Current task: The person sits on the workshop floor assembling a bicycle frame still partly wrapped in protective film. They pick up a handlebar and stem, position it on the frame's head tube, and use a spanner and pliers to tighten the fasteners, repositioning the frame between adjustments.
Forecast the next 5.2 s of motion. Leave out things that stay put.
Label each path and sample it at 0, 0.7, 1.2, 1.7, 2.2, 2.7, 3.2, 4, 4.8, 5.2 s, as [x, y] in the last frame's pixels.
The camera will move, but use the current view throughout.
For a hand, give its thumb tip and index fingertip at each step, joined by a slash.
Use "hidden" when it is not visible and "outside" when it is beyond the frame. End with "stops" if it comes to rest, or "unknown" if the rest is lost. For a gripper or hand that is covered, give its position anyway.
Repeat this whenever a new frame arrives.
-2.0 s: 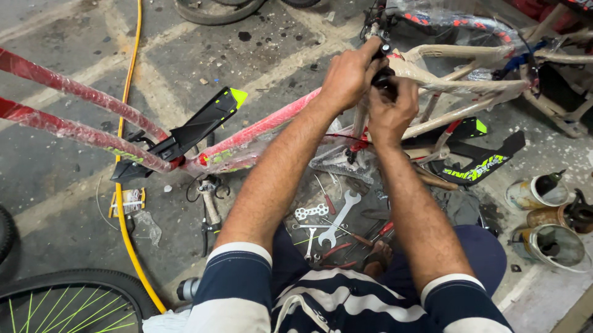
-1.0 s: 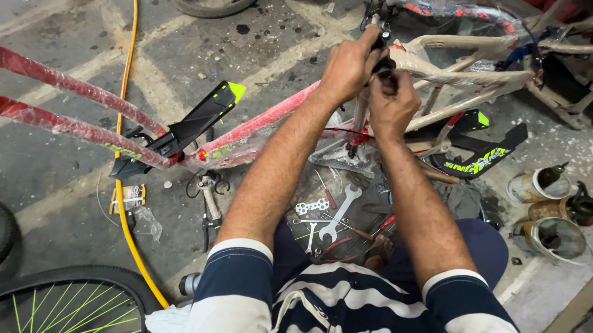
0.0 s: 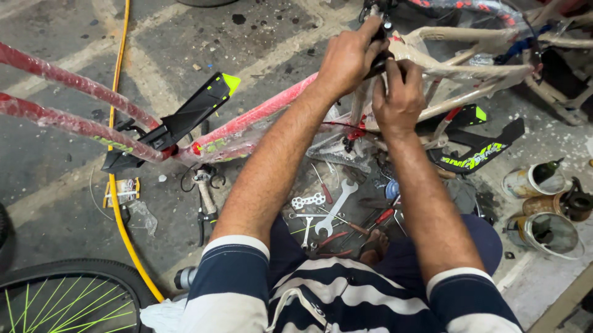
left hand: [385, 43]/[379, 26] [382, 52]/[375, 39] [381, 50]/[374, 36] stops
right hand: [373, 78]/[388, 56] [370, 76]/[387, 61] [372, 74]/[389, 60] [372, 72]/[387, 62] [372, 71]/[386, 63] [370, 76]/[386, 58] [378, 62]/[388, 68] [374, 67]/[387, 67] [370, 73]/[384, 59] [371, 76]/[387, 61]

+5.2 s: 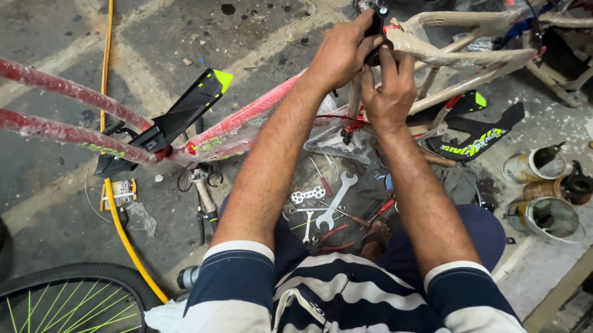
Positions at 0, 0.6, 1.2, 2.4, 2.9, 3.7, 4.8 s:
right hand: [368, 67]/[384, 50] [366, 66]/[382, 47] [366, 64]/[383, 44] [368, 66]/[388, 49] [369, 66]/[386, 49] [374, 54]/[385, 58] [368, 67]/[385, 49]

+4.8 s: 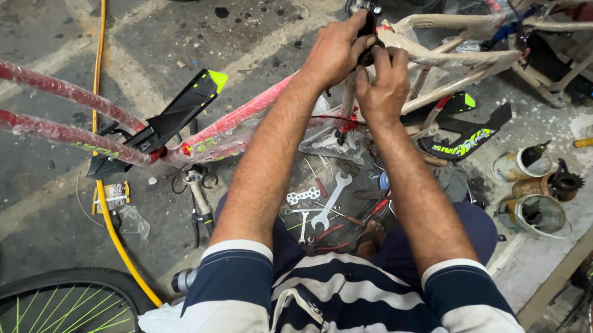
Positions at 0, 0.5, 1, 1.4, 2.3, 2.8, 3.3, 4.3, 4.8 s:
right hand: [361, 68]/[377, 51] [359, 70]/[367, 48] [355, 69]/[362, 54] [355, 71]/[365, 49] [357, 68]/[366, 48] [356, 69]/[363, 49] [355, 68]/[363, 47] [354, 65]/[359, 49] [347, 170]/[351, 166]

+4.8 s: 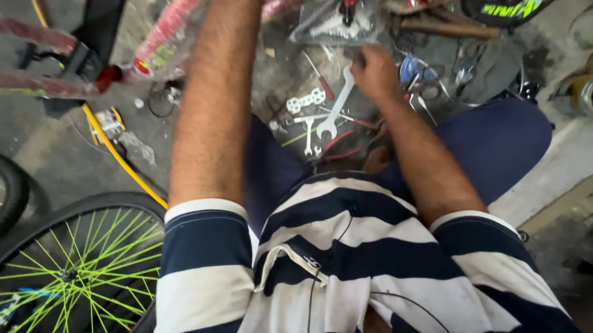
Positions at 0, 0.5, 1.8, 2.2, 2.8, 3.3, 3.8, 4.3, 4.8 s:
large double open-ended spanner: [339, 103] [338, 99] outside outside outside outside outside outside outside
right hand: [352, 59]/[359, 52] [330, 103]/[326, 91] outside outside outside outside outside outside outside

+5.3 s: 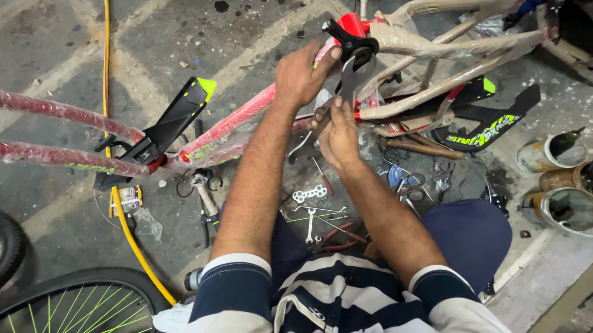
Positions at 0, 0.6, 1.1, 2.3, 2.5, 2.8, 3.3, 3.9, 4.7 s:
large double open-ended spanner: [331, 109] [358, 103] hidden [428, 79] [418, 81] [422, 20] [422, 91] [389, 91] [426, 87]
right hand: [340, 101]/[331, 105] [359, 91]/[357, 90] unknown

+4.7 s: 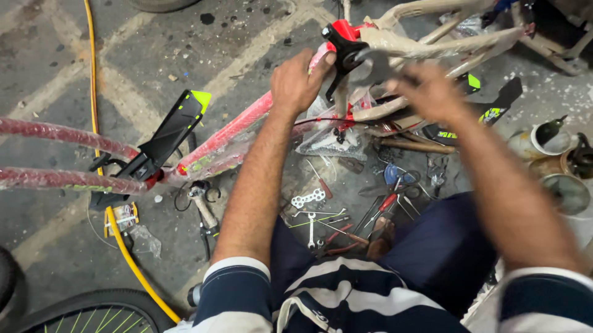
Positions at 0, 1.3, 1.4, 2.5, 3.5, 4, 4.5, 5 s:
large double open-ended spanner: [417, 85] [387, 99] [379, 101] [339, 111] [333, 108] [397, 91] [339, 106] [418, 29]
left hand: [332, 57]/[311, 67] [314, 60]/[300, 66] [314, 60]/[300, 64] [321, 56]/[305, 62] [326, 57]/[309, 61] [330, 58]/[310, 67] [330, 58]/[309, 66] [334, 59]/[314, 66]
right hand: [386, 83]/[394, 74] [370, 94]/[369, 93] [362, 96]/[361, 98] [337, 96]/[330, 105] [336, 93]/[325, 104] [377, 89]/[378, 90] [343, 87]/[333, 99] [392, 54]/[419, 46]

